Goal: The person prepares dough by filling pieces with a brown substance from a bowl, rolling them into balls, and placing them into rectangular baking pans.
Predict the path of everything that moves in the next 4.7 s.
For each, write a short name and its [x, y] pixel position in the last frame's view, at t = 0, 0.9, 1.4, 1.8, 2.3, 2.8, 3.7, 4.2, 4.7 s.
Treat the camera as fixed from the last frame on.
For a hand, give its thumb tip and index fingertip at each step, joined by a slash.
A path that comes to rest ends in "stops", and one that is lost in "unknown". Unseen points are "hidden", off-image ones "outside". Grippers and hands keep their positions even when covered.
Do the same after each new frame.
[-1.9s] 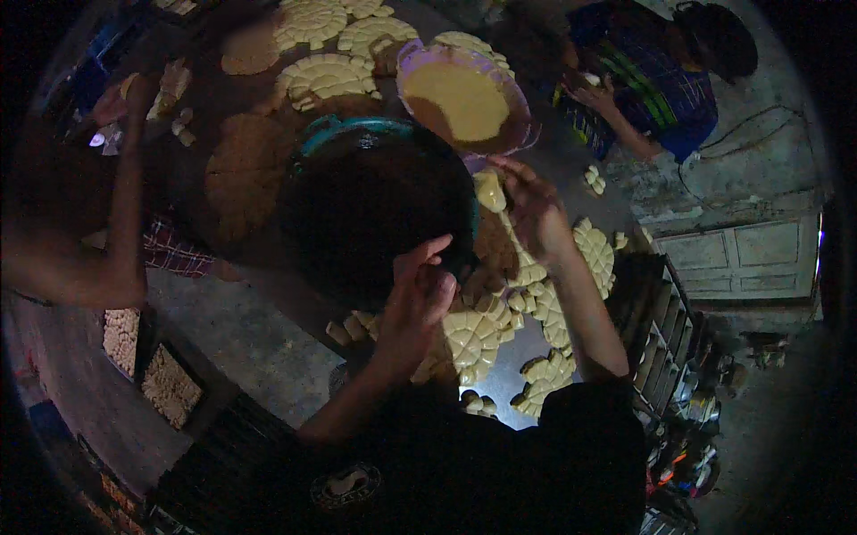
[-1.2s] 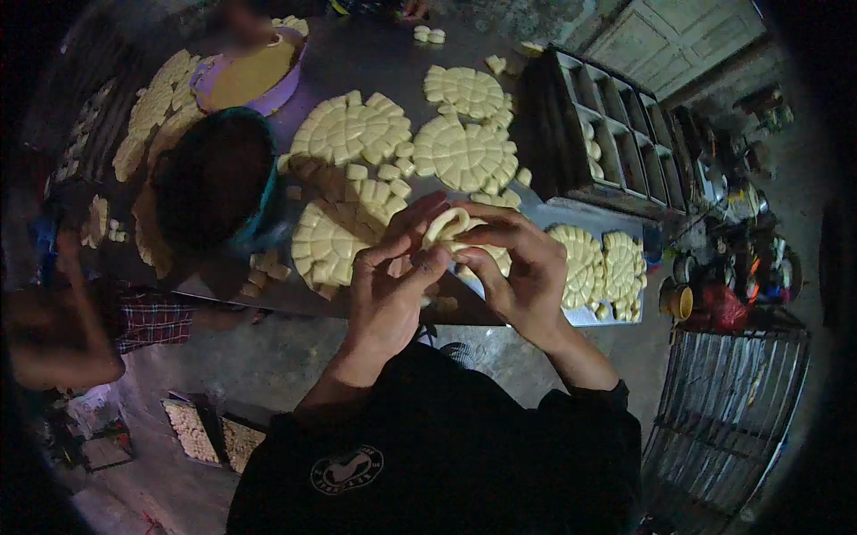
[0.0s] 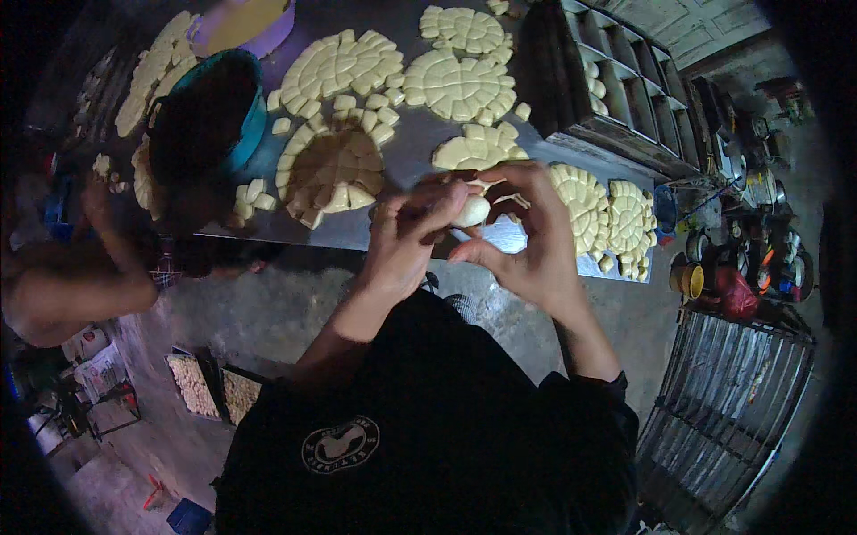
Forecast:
filled dough piece: [470, 210] [397, 227] hidden hidden hidden hidden hidden hidden hidden
bunch of filled dough balls: hidden hidden [536, 150] [626, 92] [607, 109] [612, 97] [626, 97] stops
filled dough piece: hidden hidden hidden hidden hidden hidden [497, 129] [420, 174] [222, 250]
left hand: [454, 193]/[470, 191] [392, 235]/[395, 204] [448, 104]/[452, 110] [586, 122]/[570, 100] [649, 152]/[634, 127] [659, 158]/[649, 132] [447, 154]/[448, 142] [382, 182]/[395, 142] [237, 234]/[228, 214]
right hand: [457, 242]/[483, 182] [414, 245]/[393, 235] [565, 123]/[522, 124] [627, 98]/[625, 94] [615, 99]/[604, 85] [620, 109]/[611, 98] [503, 131]/[503, 123] [424, 179]/[425, 161] [239, 241]/[219, 196]

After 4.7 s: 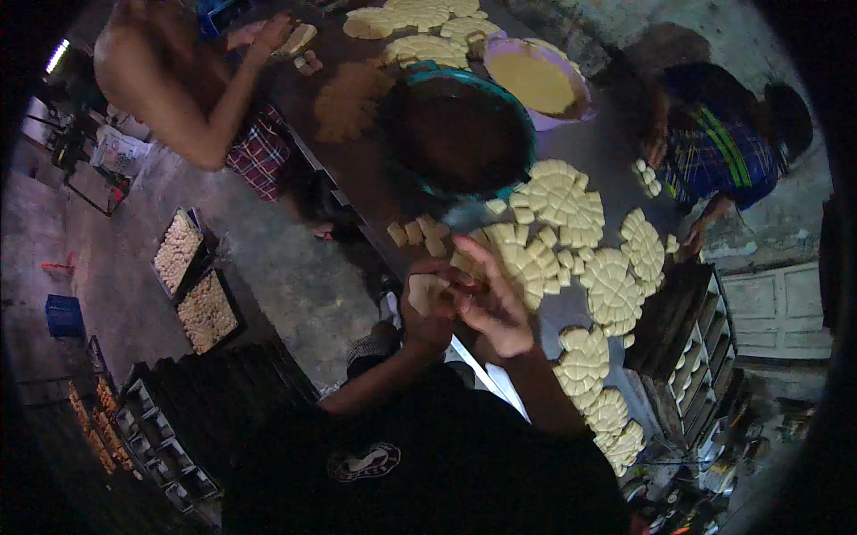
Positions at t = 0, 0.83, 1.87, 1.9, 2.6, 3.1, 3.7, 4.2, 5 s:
filled dough piece: [428, 293] [475, 212] [591, 469] [593, 468] [520, 347] [513, 345] stops
filled dough piece: hidden hidden hidden hidden hidden hidden [575, 426] [493, 358] [454, 155]
left hand: [455, 297]/[445, 260] [458, 233]/[469, 224] [586, 462]/[604, 451] [585, 466]/[608, 454] [514, 330]/[518, 326] [509, 346]/[516, 329] [558, 412]/[566, 405] [500, 374]/[520, 336] [407, 228]/[417, 215]
right hand: [453, 305]/[461, 246] [488, 212]/[490, 182] [587, 470]/[604, 465] [588, 468]/[608, 461] [519, 348]/[531, 340] [558, 406]/[573, 399] [552, 422]/[566, 409] [497, 336]/[533, 290] [458, 163]/[457, 162]

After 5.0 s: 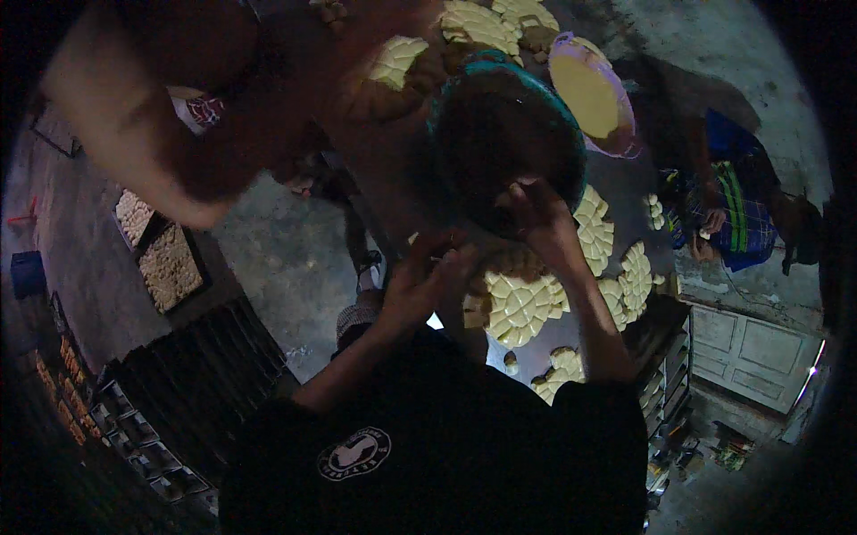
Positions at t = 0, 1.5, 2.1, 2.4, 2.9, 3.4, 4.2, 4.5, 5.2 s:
filled dough piece: [522, 191] [589, 482] [579, 377] [513, 357] [510, 358] [524, 356] stops
filled dough piece: hidden hidden hidden hidden [543, 399] [552, 445] [635, 387] [577, 308] [530, 264]
left hand: [446, 256]/[455, 239] [575, 470]/[596, 463] [575, 369]/[581, 357] [546, 328]/[548, 324] [497, 361]/[525, 360] [551, 429]/[546, 421] [615, 425]/[651, 386] [591, 357]/[617, 302] [488, 289]/[489, 263]
right hand: [516, 193]/[511, 186] [577, 490]/[604, 484] [574, 379]/[590, 361] [512, 365]/[523, 354] [543, 399]/[539, 405] [549, 451]/[565, 447] [647, 379]/[663, 356] [609, 311]/[624, 259] [546, 253]/[539, 221]

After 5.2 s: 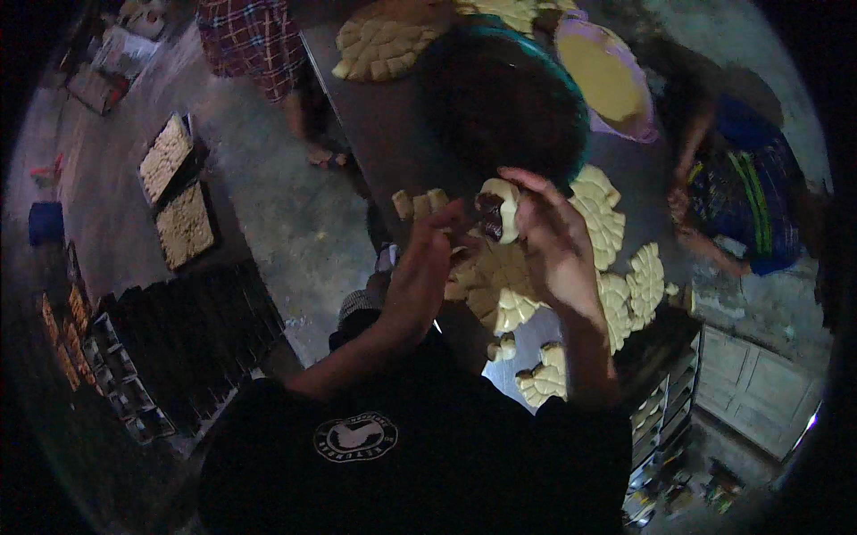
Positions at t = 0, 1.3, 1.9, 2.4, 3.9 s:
filled dough piece: [497, 211] [555, 510] [557, 384] [501, 368] [499, 370]
left hand: [452, 239]/[460, 216] [541, 489]/[559, 481] [550, 368]/[559, 359] [506, 302]/[517, 296] [586, 206]/[552, 110]
right hand: [518, 203]/[514, 171] [551, 490]/[565, 494] [534, 373]/[564, 362] [493, 377]/[503, 369] [591, 146]/[611, 119]

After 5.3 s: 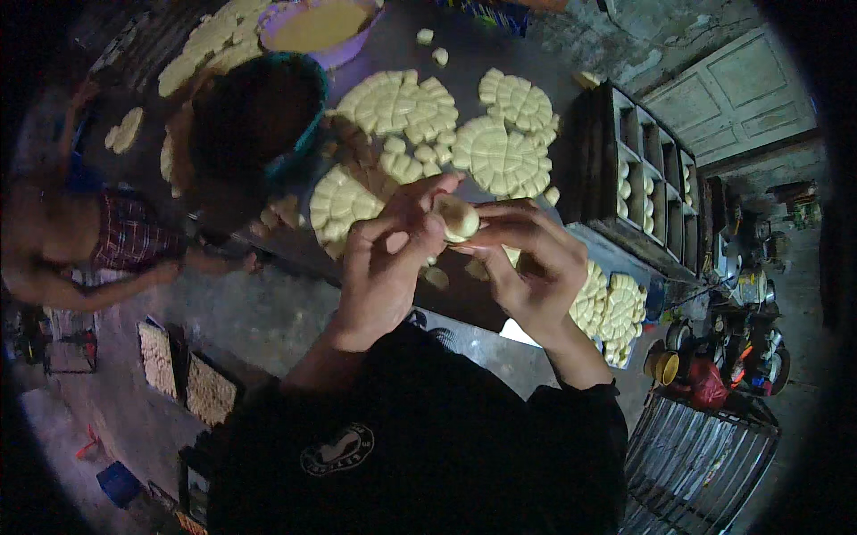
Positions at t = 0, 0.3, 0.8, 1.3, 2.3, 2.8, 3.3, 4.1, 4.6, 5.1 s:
filled dough piece: [455, 218] [499, 323] [496, 277] [450, 247] [444, 266] stops
filled dough piece: hidden hidden hidden hidden [470, 248] [390, 190] [299, 35] [402, 122] [531, 295] [510, 295]
left hand: [441, 222]/[455, 198] [494, 288]/[507, 277] [492, 250]/[508, 237] [449, 223]/[451, 208] [431, 250]/[437, 235] [375, 308]/[381, 232] [278, 125]/[255, 106] [344, 129]/[381, 107] [511, 261]/[527, 247] [502, 299]/[521, 266]
right hand: [466, 255]/[469, 225] [511, 344]/[509, 331] [485, 317]/[512, 251] [445, 250]/[466, 233] [476, 260]/[484, 248] [375, 234]/[385, 158] [305, 41]/[300, 33] [429, 154]/[426, 99] [538, 334]/[548, 311] [516, 320]/[542, 287]

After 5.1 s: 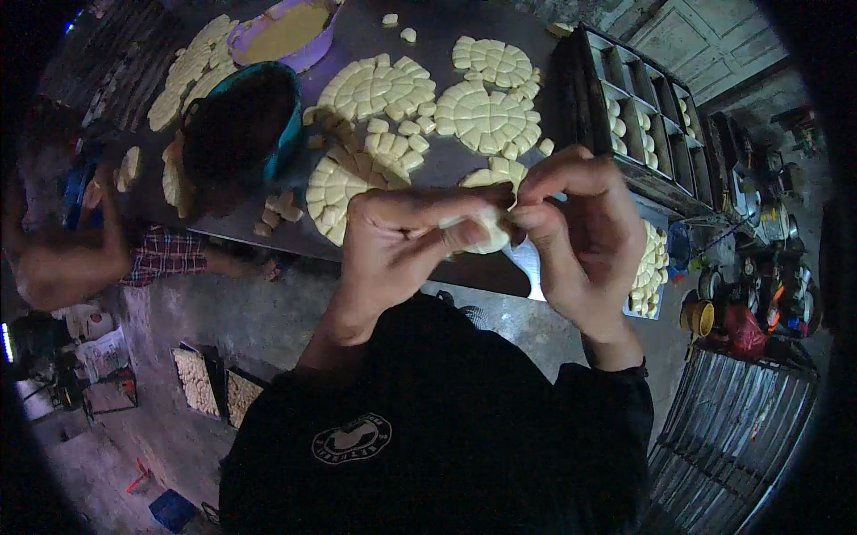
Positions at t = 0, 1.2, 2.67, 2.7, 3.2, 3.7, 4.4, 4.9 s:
filled dough piece: [479, 230] [468, 254] [468, 254] [468, 254] [468, 254] hidden hidden hidden
filled dough piece: hidden [529, 226] [288, 55] [292, 60] [336, 77] [518, 183] [602, 300] [503, 233]
left hand: [474, 238]/[486, 199] [385, 202]/[388, 189] [287, 107]/[260, 93] [285, 109]/[263, 94] [304, 86]/[337, 77] [516, 208]/[512, 172] [588, 308]/[598, 286] [493, 224]/[501, 225]
right hand: [486, 254]/[500, 209] [522, 222]/[525, 213] [287, 58]/[281, 52] [291, 61]/[285, 56] [345, 58]/[340, 49] [529, 216]/[528, 194] [600, 306]/[618, 285] [491, 264]/[515, 212]

